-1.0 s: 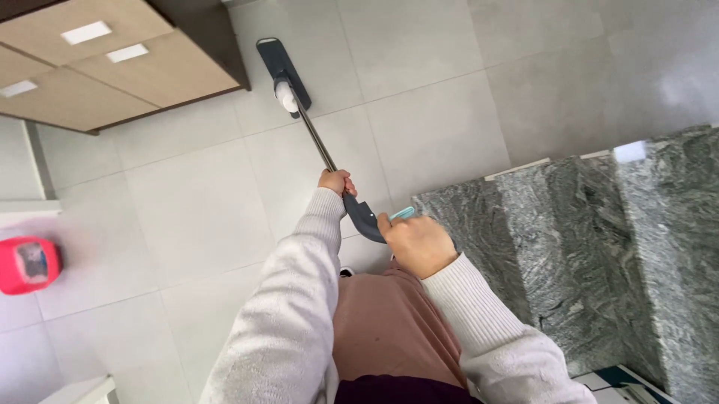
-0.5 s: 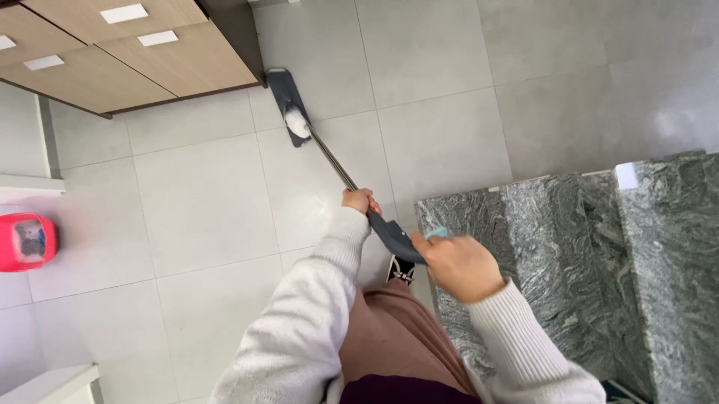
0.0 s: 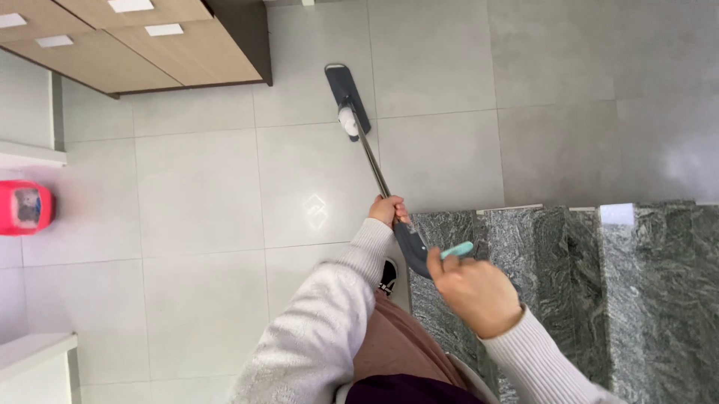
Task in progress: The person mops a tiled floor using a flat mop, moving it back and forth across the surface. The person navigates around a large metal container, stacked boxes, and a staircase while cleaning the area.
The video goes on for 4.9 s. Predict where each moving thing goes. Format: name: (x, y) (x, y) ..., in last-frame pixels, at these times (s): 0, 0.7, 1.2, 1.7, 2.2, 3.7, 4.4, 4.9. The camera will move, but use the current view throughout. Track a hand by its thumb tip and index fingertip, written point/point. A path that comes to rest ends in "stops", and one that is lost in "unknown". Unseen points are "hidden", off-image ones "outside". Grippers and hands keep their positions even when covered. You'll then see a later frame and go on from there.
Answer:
gray flat spray mop: (374, 168) (316, 60) (327, 93) (356, 189) (396, 175) (405, 186) (573, 260) (421, 253)
left hand: (403, 200)/(391, 199) (350, 97)/(351, 101) (366, 124)/(364, 128) (399, 194)/(406, 202) (437, 192)/(440, 199) (443, 215)/(446, 223) (573, 282)/(575, 296) (435, 263)/(435, 271)
right hand: (449, 264)/(436, 249) (382, 102)/(370, 97) (410, 119)/(407, 130) (488, 227)/(471, 233) (517, 251)/(493, 239) (510, 315)/(500, 282) (653, 399)/(627, 360) (493, 392)/(475, 365)

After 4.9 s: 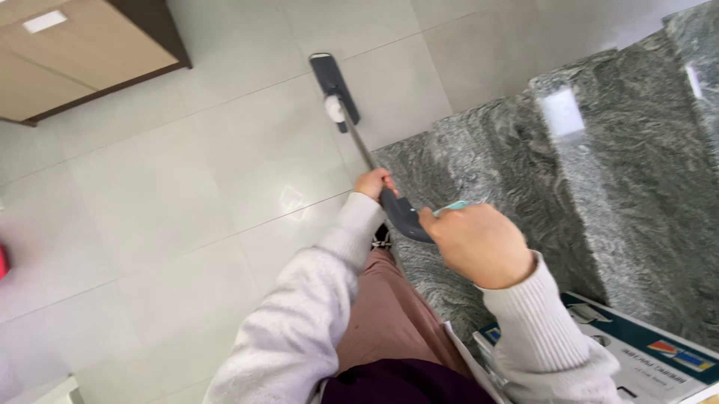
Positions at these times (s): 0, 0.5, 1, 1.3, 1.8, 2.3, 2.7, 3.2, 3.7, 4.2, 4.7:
gray flat spray mop: (364, 151) (216, 243) (314, 202) (427, 177) (438, 188) (310, 271) (210, 328) (152, 350) (189, 258) (206, 193) (137, 178)
left hand: (391, 174)/(393, 181) (266, 238)/(270, 241) (354, 212)/(357, 214) (457, 199)/(459, 204) (452, 205)/(452, 212) (350, 267)/(353, 272) (276, 299)/(280, 299) (220, 310)/(225, 310) (274, 228)/(276, 230) (281, 183)/(271, 192) (220, 174)/(220, 178)
right hand: (448, 230)/(428, 218) (307, 302)/(293, 291) (421, 294)/(401, 271) (532, 289)/(512, 258) (518, 284)/(502, 270) (391, 381)/(380, 365) outside/(286, 397) (243, 393)/(238, 375) (268, 334)/(269, 308) (270, 260)/(275, 254) (165, 247)/(169, 242)

